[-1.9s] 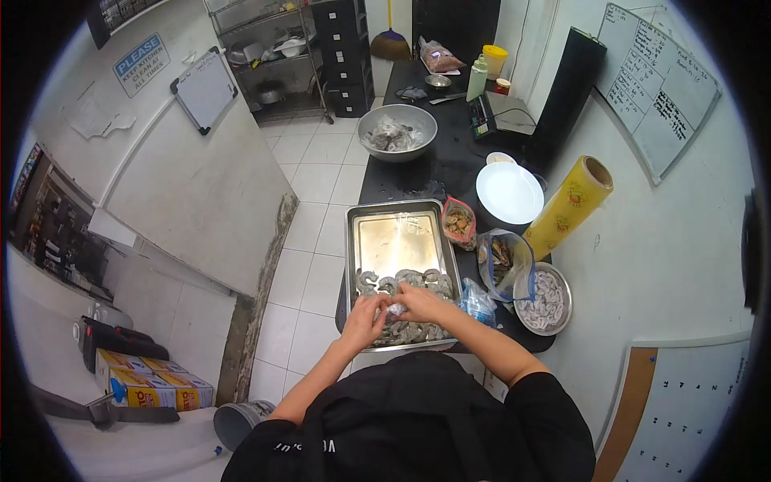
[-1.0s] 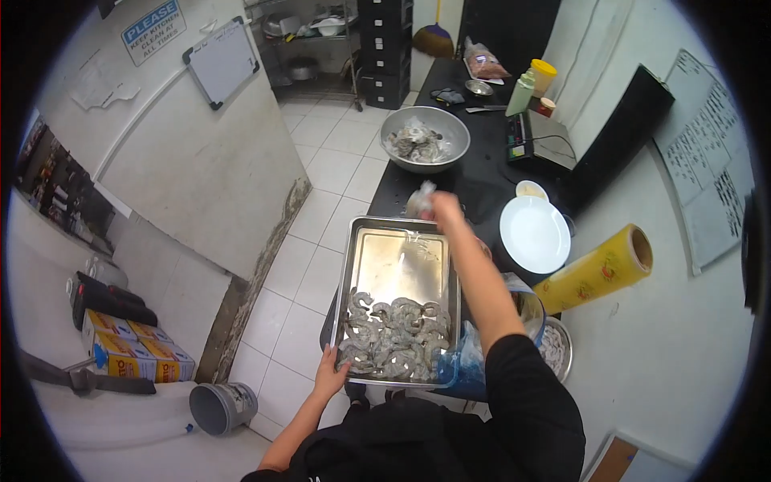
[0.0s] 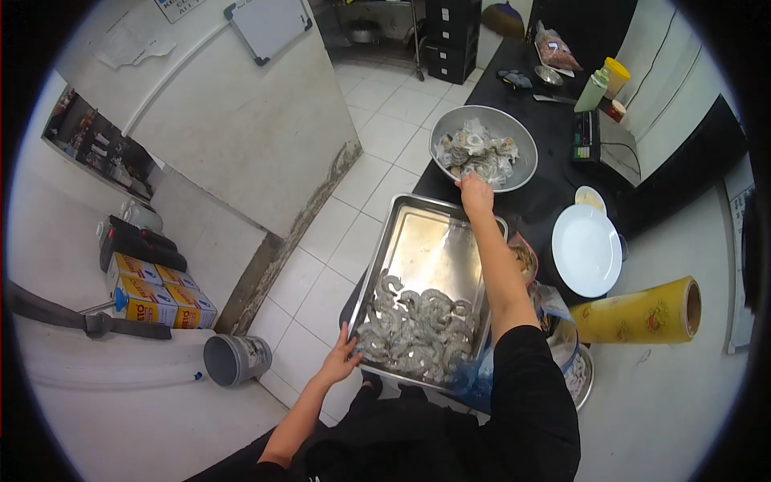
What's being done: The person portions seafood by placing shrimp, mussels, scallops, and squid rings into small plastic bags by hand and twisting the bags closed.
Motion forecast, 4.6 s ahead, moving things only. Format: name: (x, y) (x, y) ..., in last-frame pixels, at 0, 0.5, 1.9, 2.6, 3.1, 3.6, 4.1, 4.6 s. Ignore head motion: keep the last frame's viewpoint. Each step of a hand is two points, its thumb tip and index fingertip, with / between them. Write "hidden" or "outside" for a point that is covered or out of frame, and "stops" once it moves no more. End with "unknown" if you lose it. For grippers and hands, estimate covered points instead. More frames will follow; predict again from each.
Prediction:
large metal bowl of bagged seafood: (483, 149) (486, 168) stops
blue packet of plastic bags: (477, 377) (477, 377) (477, 377) (471, 398) (486, 393) (476, 421) outside outside
small clear plastic portion bag: hidden hidden hidden hidden hidden (496, 372) (481, 413) (448, 397)
right hand: (456, 182)/(466, 183) (457, 236)/(459, 221) (422, 338)/(431, 324) (471, 393)/(475, 384) (487, 367)/(490, 368) (491, 380)/(493, 382) (526, 409)/(524, 402) (475, 391)/(484, 380)

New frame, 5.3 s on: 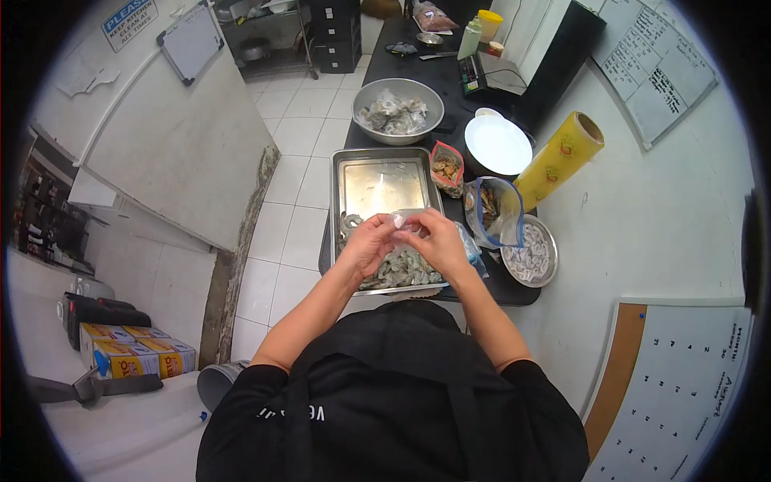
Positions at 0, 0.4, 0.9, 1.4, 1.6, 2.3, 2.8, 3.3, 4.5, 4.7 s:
small clear plastic portion bag: (405, 229) (399, 238) (391, 230) (380, 240) (388, 242) (376, 243) (377, 243) (365, 252) (349, 253) (347, 257)
left hand: (392, 220)/(393, 220) (382, 220)/(378, 213) (371, 233)/(367, 217) (355, 231)/(352, 226) (373, 248)/(371, 233) (360, 244)/(360, 231) (357, 251)/(363, 235) (344, 254)/(347, 244) (334, 261)/(330, 254) (329, 264)/(326, 256)
right hand: (407, 229)/(413, 226) (426, 247)/(431, 239) (414, 228)/(414, 225) (400, 241)/(401, 238) (414, 228)/(409, 227) (395, 245)/(392, 235) (398, 243)/(392, 232) (415, 212)/(413, 209) (418, 235)/(416, 231) (409, 239)/(408, 227)

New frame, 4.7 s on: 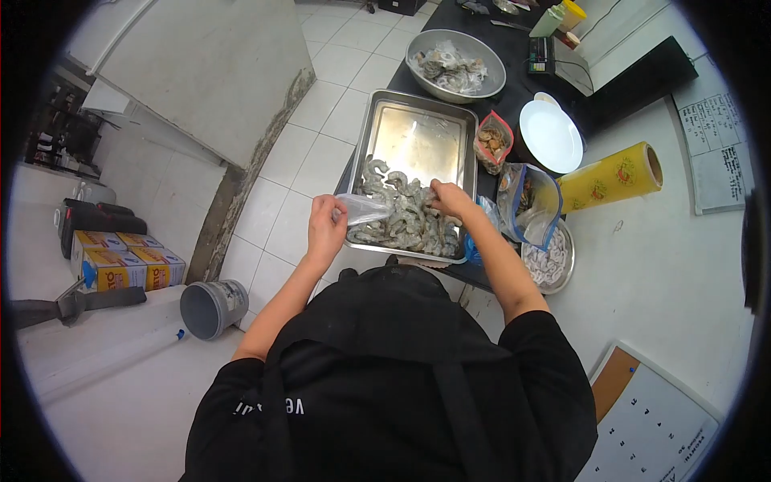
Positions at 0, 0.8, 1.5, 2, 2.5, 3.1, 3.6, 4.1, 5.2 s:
small clear plastic portion bag: (364, 210) (360, 206) (372, 218) (375, 214) (385, 214) (380, 217) (386, 218) (389, 217) (393, 224)
handful of raw shrimp: (429, 198) (415, 195) (375, 217) (375, 217) (383, 218) (378, 221) (384, 223) (387, 221) (396, 220)
left hand: (343, 213)/(342, 204) (347, 223)/(339, 192) (366, 231)/(362, 205) (365, 220)/(361, 198) (372, 222)/(367, 198) (366, 229)/(365, 202) (372, 228)/(370, 201) (374, 227)/(371, 200) (394, 234)/(400, 207)
right hand: (434, 205)/(436, 191) (414, 203)/(411, 198) (383, 222)/(376, 211) (395, 220)/(390, 212) (406, 208)/(407, 194) (399, 212)/(398, 208) (406, 214)/(405, 210) (409, 210)/(412, 202) (396, 232)/(398, 219)

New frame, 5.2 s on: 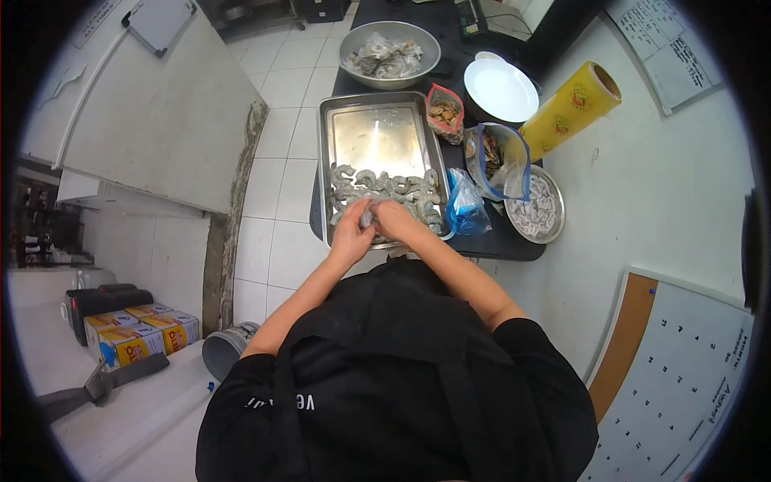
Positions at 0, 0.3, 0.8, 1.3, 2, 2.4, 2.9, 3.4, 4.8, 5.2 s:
small clear plastic portion bag: (367, 219) (370, 210) (371, 214) (395, 216) (396, 217) (392, 217) (390, 224) (395, 226) (386, 226) (387, 225)
handful of raw shrimp: (368, 215) (371, 213) (372, 217) (395, 218) (397, 220) (392, 221) (395, 228) (393, 236) (380, 244) hidden
half-shell mussels: hidden hidden hidden hidden (489, 148) (487, 154) (496, 149) (445, 178) (400, 211) (504, 150)
left hand: (370, 228)/(369, 201) (359, 223)/(357, 192) (363, 229)/(360, 200) (383, 227)/(383, 198) (384, 227)/(383, 200) (379, 229)/(377, 201) (382, 223)/(381, 213) (410, 197)/(394, 202) (388, 217)/(397, 204) (387, 227)/(391, 213)
right hand: (374, 226)/(373, 214) (470, 155)/(467, 151) (486, 167)/(484, 157) (486, 167)/(484, 162) (491, 150)/(488, 148) (484, 151)/(481, 150) (498, 151)/(493, 142) (447, 178)/(440, 164) (397, 200)/(392, 195) (502, 146)/(501, 137)

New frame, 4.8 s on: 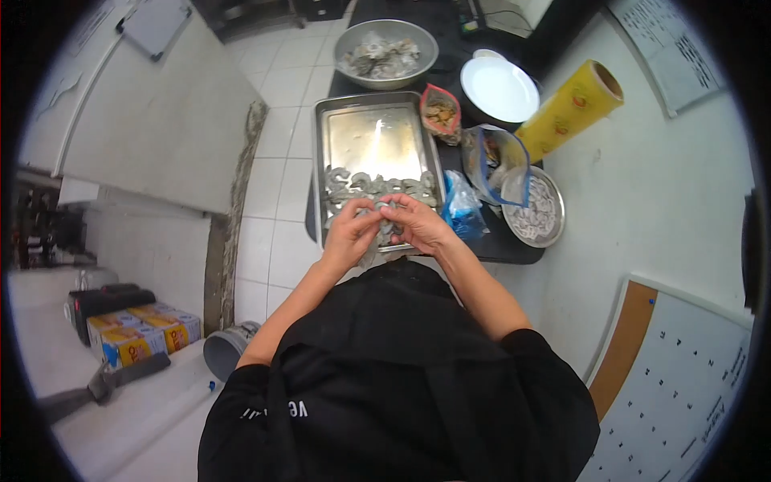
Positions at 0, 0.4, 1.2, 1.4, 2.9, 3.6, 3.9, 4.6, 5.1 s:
small clear plastic portion bag: (375, 235) (377, 232) (362, 212) (371, 216) (372, 218) stops
half-shell mussels: (389, 219) (500, 153) (489, 157) (469, 191) (370, 217) stops
left hand: (377, 225)/(386, 212) (377, 234)/(382, 220) (353, 223)/(357, 198) (363, 226)/(362, 197) (349, 226)/(354, 209) (356, 232)/(358, 217) (362, 233)/(360, 216) stops
right hand: (386, 209)/(381, 202) (498, 149)/(497, 140) (488, 150)/(491, 152) (467, 179)/(459, 177) (394, 230)/(391, 224) (436, 110)/(438, 111) (438, 113)/(440, 116) (430, 114)/(432, 115) (426, 116)/(427, 117)

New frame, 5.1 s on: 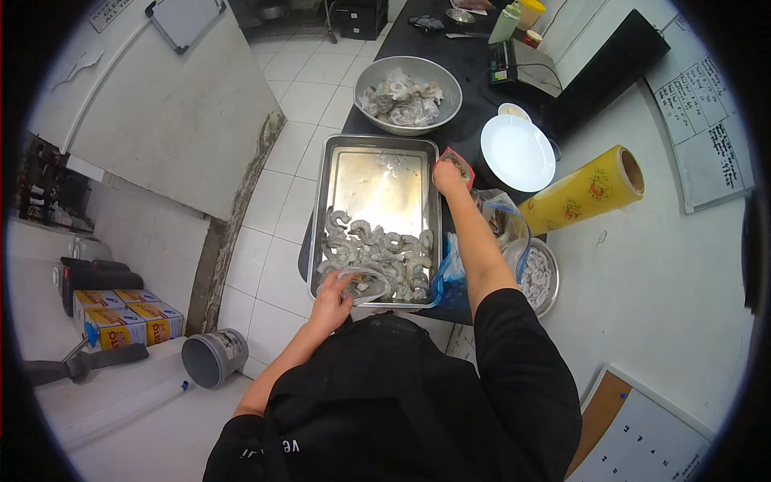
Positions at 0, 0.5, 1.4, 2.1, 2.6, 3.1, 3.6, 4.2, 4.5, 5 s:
small clear plastic portion bag: (365, 284) (365, 284) (362, 286) (359, 282) (357, 284) (374, 281) (382, 285) stops
half-shell mussels: (361, 283) (361, 283) (358, 285) (354, 281) (356, 281) (373, 274) (382, 281) stops
handful of scallops: hidden hidden hidden (426, 200) (358, 290) (371, 284) (381, 289) stops
left hand: (349, 297)/(353, 275) (346, 297)/(351, 275) (345, 299)/(351, 276) (342, 294)/(344, 271) (347, 288)/(348, 261) (363, 286)/(364, 261) (366, 293)/(371, 267) stops
right hand: (438, 173)/(439, 173) (447, 173)/(448, 173) (442, 173)/(444, 172) (431, 194)/(427, 194) (365, 284)/(362, 275) (548, 272)/(545, 270) (536, 279)/(537, 276) (527, 264)/(528, 263) (522, 271)/(524, 268) (551, 260)/(550, 257)

